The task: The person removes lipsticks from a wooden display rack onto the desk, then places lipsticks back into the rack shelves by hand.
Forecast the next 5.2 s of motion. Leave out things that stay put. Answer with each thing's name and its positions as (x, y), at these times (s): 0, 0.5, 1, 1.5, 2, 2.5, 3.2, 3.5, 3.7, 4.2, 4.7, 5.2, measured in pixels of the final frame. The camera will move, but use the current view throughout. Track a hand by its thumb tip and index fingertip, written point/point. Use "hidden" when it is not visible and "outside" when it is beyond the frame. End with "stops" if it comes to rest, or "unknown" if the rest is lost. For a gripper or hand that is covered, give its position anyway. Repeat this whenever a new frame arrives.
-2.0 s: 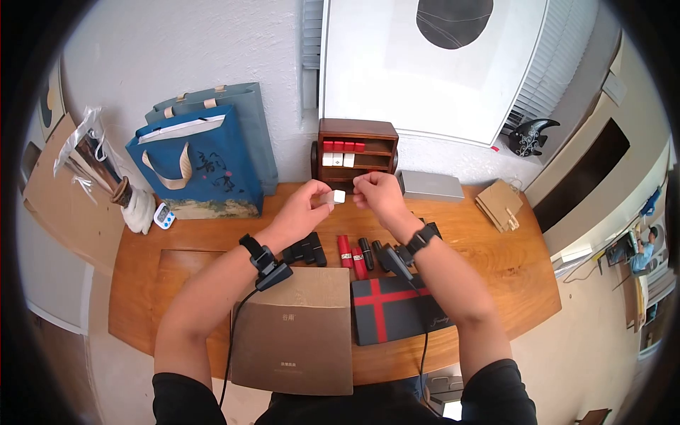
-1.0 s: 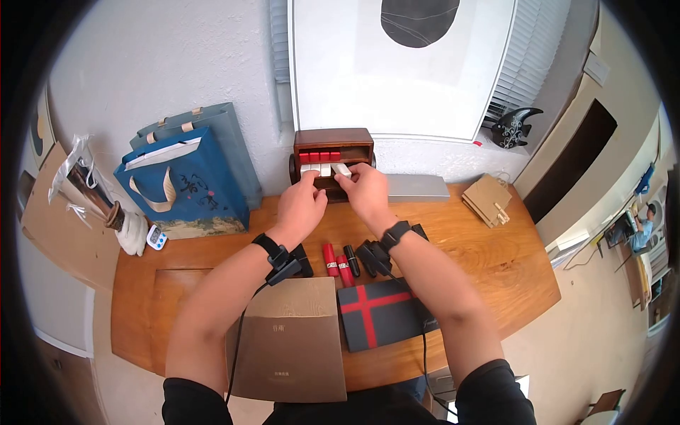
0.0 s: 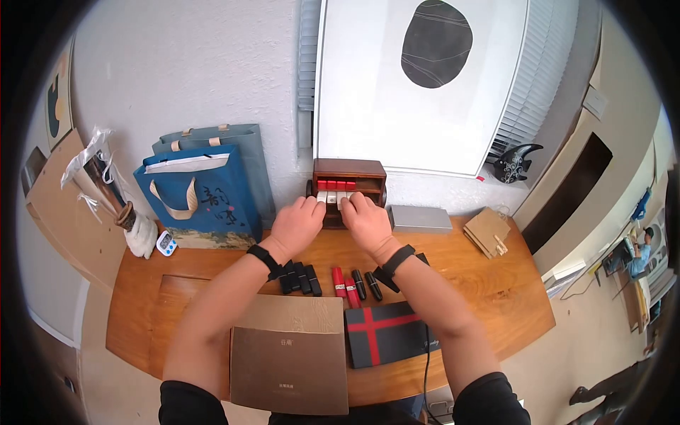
white lipstick: (322, 197) (325, 230) (327, 222) (324, 203) (323, 201) stops
white lipstick: (341, 198) (345, 227) (343, 222) (342, 205) (342, 197) stops
black square lipstick: (285, 283) hidden hidden hidden hidden hidden hidden hidden hidden hidden (320, 257) (315, 248)
black square lipstick: (293, 276) (293, 276) hidden hidden hidden hidden (292, 274) (291, 266) (298, 256) (308, 253) (325, 260) (323, 257)
black square lipstick: (303, 277) (303, 277) (303, 277) (303, 277) (303, 277) (303, 277) (303, 277) (303, 271) (304, 259) (314, 255) (322, 256) (329, 256)
black square lipstick: (313, 280) (313, 280) (313, 280) (313, 280) (313, 280) (313, 280) (314, 280) (309, 273) (313, 260) (321, 256) (329, 257) (337, 259)
left hand: (319, 216)/(317, 212) (320, 217)/(322, 215) (328, 220)/(331, 217) (324, 196)/(326, 202) (322, 194)/(320, 202) (325, 198)/(326, 207) (292, 279)/(281, 260) (297, 285)/(289, 258) (304, 276)/(300, 247) (310, 276)/(309, 246) (325, 277)/(319, 254) (312, 263)/(305, 255)
right hand: (348, 213)/(347, 204) (353, 214)/(351, 213) (346, 217)/(345, 216) (347, 196)/(346, 204) (344, 204)/(346, 208) (350, 200)/(357, 196) (321, 280)/(326, 269) (307, 288)/(316, 275) (315, 280)/(323, 264) (319, 277)/(328, 252) (332, 269)/(332, 253) (329, 268)/(328, 249)

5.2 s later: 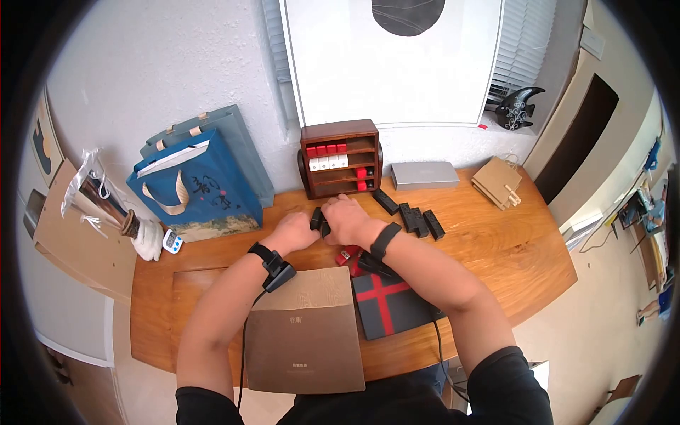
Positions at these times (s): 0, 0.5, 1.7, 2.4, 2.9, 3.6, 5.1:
black square lipstick: (316, 219) (321, 187) (316, 179) stops
black square lipstick: (324, 226) (332, 186) (325, 178) stops
black square lipstick: (330, 225) (338, 225) (335, 218) (336, 190) (334, 182) stops
black square lipstick: (339, 227) (348, 227) (346, 221) (352, 188) (342, 181) (343, 175) (343, 175)
red lipstick with silver band: (346, 255) (346, 255) (346, 255) (346, 255) (346, 255) (348, 248) (358, 201)
red lipstick with silver band: (356, 267) (356, 267) (356, 267) (356, 267) (356, 267) (350, 263) (368, 175)
left hand: (314, 234)/(307, 228) (322, 193)/(324, 200) (343, 236)/(330, 229) (337, 198)/(337, 207) (332, 178)/(336, 189) (351, 259)/(345, 246) (361, 202)/(362, 204)
right hand: (332, 238)/(329, 218) (329, 198)/(342, 175) (346, 235)/(357, 222) (354, 197)/(363, 187) (341, 175)/(344, 177) (368, 263)/(356, 249) (371, 176)/(368, 178)

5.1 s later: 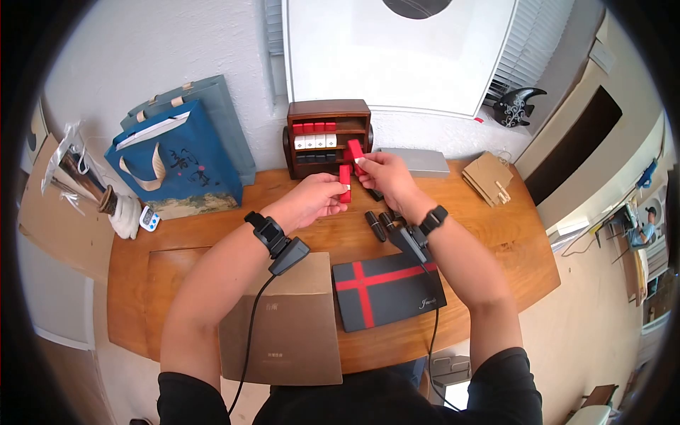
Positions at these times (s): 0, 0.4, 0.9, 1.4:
red lipstick with silver band: (344, 184) (338, 185) (335, 176) (353, 144)
red lipstick with silver band: (357, 157) (345, 148) (347, 140) hidden
left hand: (347, 185)/(348, 188) (339, 187)/(339, 190) (337, 178)/(339, 181) (354, 147)/(356, 155)
right hand: (360, 159)/(356, 161) (345, 140)/(349, 146) (354, 160)/(357, 167) (355, 165)/(362, 160)

